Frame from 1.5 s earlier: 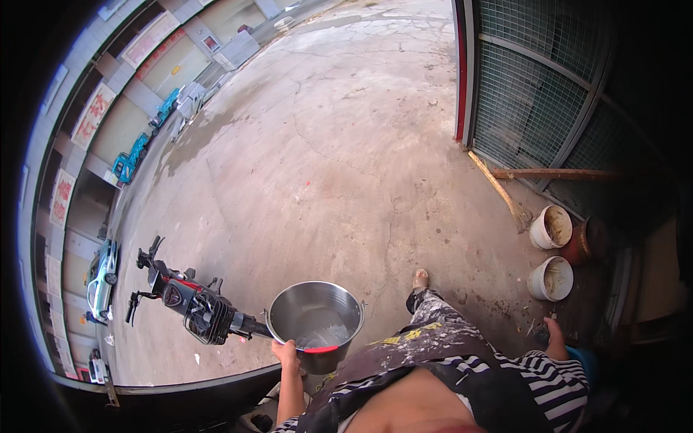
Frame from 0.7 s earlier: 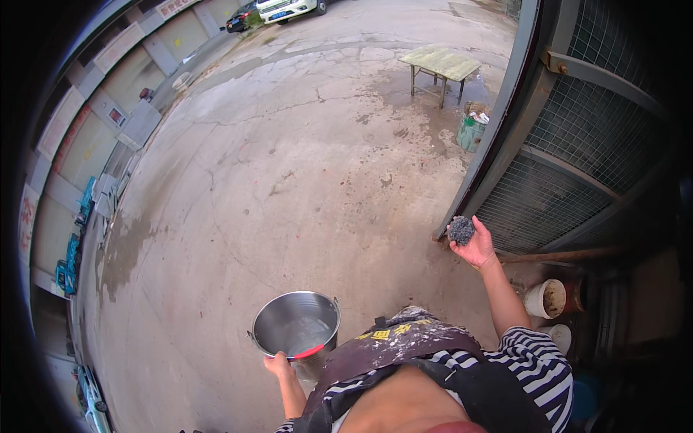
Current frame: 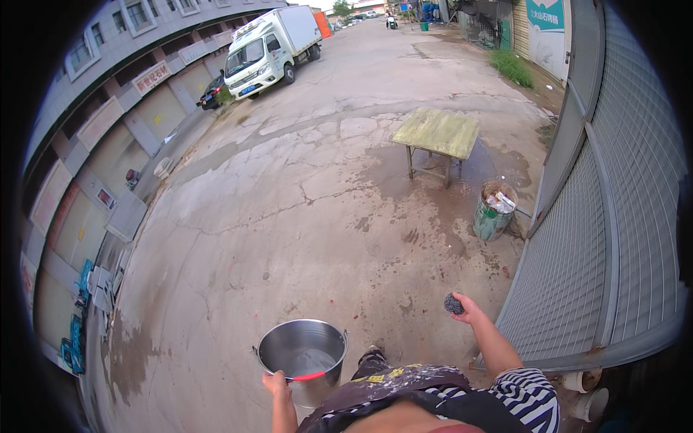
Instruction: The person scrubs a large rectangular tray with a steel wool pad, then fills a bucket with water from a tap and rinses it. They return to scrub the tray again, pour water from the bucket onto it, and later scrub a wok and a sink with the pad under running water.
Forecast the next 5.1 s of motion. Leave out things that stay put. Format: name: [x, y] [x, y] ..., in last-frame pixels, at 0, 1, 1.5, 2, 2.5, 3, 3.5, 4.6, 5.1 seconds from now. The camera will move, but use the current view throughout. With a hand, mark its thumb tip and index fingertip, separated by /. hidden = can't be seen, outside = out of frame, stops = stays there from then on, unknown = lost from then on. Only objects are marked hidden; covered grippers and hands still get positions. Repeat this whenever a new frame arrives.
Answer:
steel bucket with red handle grip: [303, 355] [365, 154] [400, 130] [407, 123] [391, 133] [386, 138] [379, 135] [381, 138] [410, 115]
steel wool pad: [454, 304] [455, 169] [452, 154] [424, 140] [433, 132] [453, 117] [431, 111] [404, 126] [423, 139]
left hand: [281, 374]/[275, 372] [347, 154]/[344, 152] [385, 127]/[384, 125] [394, 115]/[394, 113] [380, 121]/[377, 120] [378, 125]/[373, 127] [372, 120]/[366, 121] [373, 124]/[368, 124] [406, 114]/[405, 112]
right hand: [455, 294]/[453, 298] [456, 162]/[459, 168] [449, 151]/[454, 154] [427, 143]/[424, 140] [435, 134]/[433, 131] [451, 121]/[452, 117] [422, 117]/[419, 115] [406, 128]/[403, 126] [421, 141]/[420, 135]

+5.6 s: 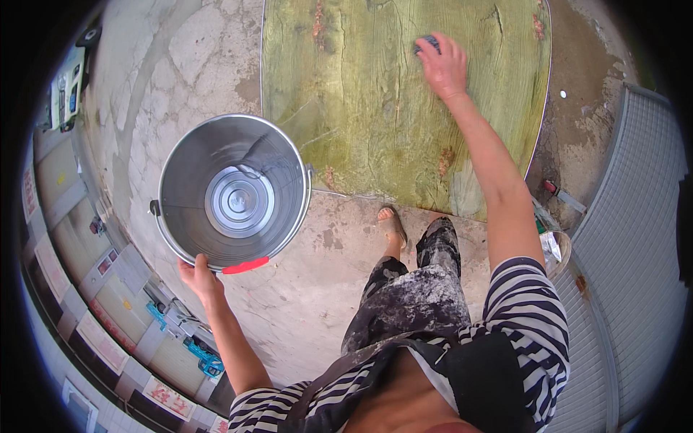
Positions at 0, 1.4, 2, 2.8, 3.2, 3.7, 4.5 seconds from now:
steel bucket with red handle grip: [234, 193] [265, 266] [270, 275] [282, 298] [254, 280] [239, 261] [155, 179]
steel wool pad: [427, 44] [510, 136] outside [263, 87] [402, 156] [359, 255] hidden
left hand: [202, 256]/[194, 248] [246, 312]/[240, 310] [254, 328]/[248, 328] [271, 347]/[263, 346] [250, 333]/[243, 332] [213, 299]/[207, 297] [272, 300]/[263, 305]
right hand: [424, 61]/[422, 52] [502, 143]/[507, 137] outside [267, 96]/[258, 94] [414, 164]/[403, 161] [350, 230]/[357, 222] [266, 201]/[255, 216]

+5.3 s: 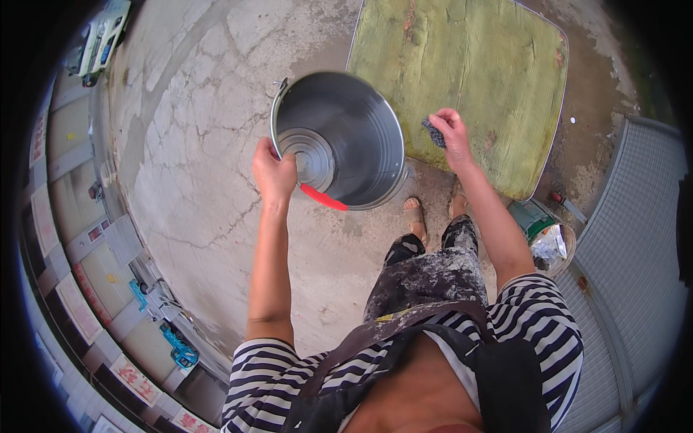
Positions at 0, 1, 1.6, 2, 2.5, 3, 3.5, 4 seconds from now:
steel bucket with red handle grip: [337, 141] [361, 155] [356, 162] [307, 258] [326, 334] [314, 321] [288, 268] [280, 240]
steel wool pad: [435, 132] [432, 147] [425, 154] [497, 24] outside [550, 49] [526, 159] [385, 162]
left hand: [285, 156]/[279, 153] [343, 146]/[338, 144] [311, 180]/[306, 172] [297, 308]/[291, 308] [309, 369]/[308, 369] [291, 368]/[288, 366] [266, 309]/[265, 311] [249, 257]/[250, 259]
right hand: [428, 123]/[431, 124] [431, 157]/[430, 143] [427, 157]/[423, 149] [481, 26]/[489, 22] [442, 8]/outside [538, 51]/[543, 46] [514, 166]/[520, 161] [379, 175]/[381, 167]

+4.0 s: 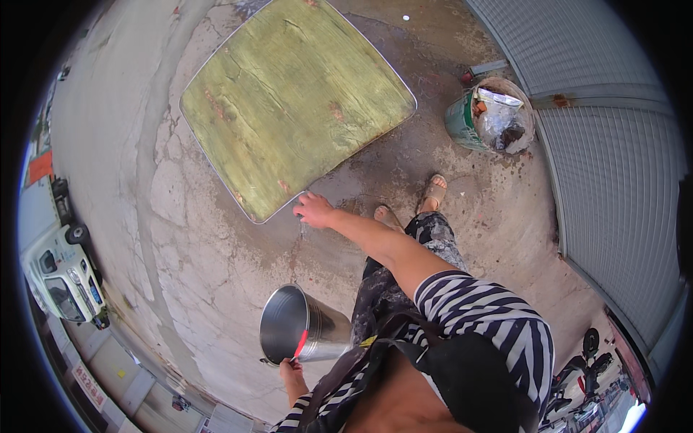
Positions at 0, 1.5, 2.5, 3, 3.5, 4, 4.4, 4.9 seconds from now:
steel bucket with red handle grip: [301, 327] [523, 319] [517, 303] [518, 307] [522, 292] stops
steel wool pad: [301, 206] [509, 367] [518, 355] [519, 363] [523, 354] [521, 350] [522, 351] [517, 355]
green wood-grain table: [292, 106] [292, 106] [251, 69] [241, 46] [232, 45] [221, 50] [220, 44] [219, 51]
left hand: [288, 357]/[289, 357] [372, 202]/[373, 201] [242, 107]/[244, 109] [216, 59]/[220, 63] [209, 54]/[214, 57] [203, 56]/[209, 58] [201, 56]/[208, 58] [203, 69]/[211, 71]
right hand: [307, 218]/[302, 211] [518, 358]/[518, 355] [528, 346]/[526, 346] [529, 355]/[527, 353] [535, 342]/[533, 339] [533, 336]/[530, 333] stops

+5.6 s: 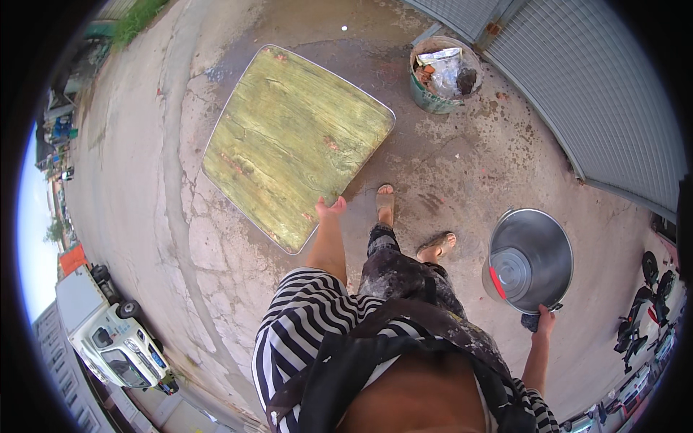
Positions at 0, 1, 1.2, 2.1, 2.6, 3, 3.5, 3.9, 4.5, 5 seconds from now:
steel bucket with red handle grip: [528, 263] [583, 334] [618, 334] [667, 299] [668, 207] [671, 168] hidden hidden hidden hidden
steel wool pad: [531, 322] [543, 347] [572, 354] [647, 317] [627, 313] [626, 289] [676, 218] hidden hidden hidden
green wood-grain table: [295, 143] [545, 247] [545, 247] hidden hidden hidden hidden hidden hidden hidden
left hand: [322, 196]/[330, 193] [421, 203]/[417, 202] [554, 221]/[547, 215] [647, 263]/[646, 261] [652, 197]/[651, 197] [657, 168]/[658, 171] [664, 138]/[662, 137] unknown
right hand: [540, 306]/[540, 302] [555, 346]/[552, 343] [584, 350]/[582, 347] [655, 310]/[653, 307] [631, 310]/[628, 313] [629, 288]/[627, 288] [678, 214]/[676, 216] [663, 220]/[664, 222] unknown

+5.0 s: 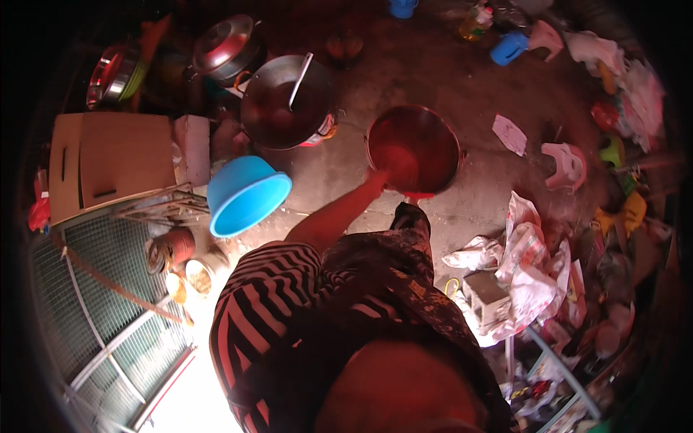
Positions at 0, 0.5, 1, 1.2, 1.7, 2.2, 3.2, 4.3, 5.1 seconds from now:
steel bucket with red handle grip: [413, 152] [410, 96] [387, 96] [387, 96] [387, 96] hidden hidden hidden hidden
steel wool pad: [461, 283] [505, 192] [372, 72] hidden hidden hidden hidden hidden hidden
black wok with ladle: [287, 102] [287, 102] [287, 102] [287, 102] [285, 106] [358, 51] outside outside outside
left hand: [388, 171]/[383, 169] [397, 126]/[391, 122] [388, 137]/[391, 134] [368, 153]/[366, 148] [329, 151]/[334, 153] [342, 146]/[349, 156] outside outside [130, 9]/[131, 8]
right hand: [457, 344]/[455, 348] [508, 177]/[506, 182] [365, 77]/[366, 77] [281, 70]/[278, 67] [255, 82]/[255, 78] [360, 7]/[352, 7] outside outside outside

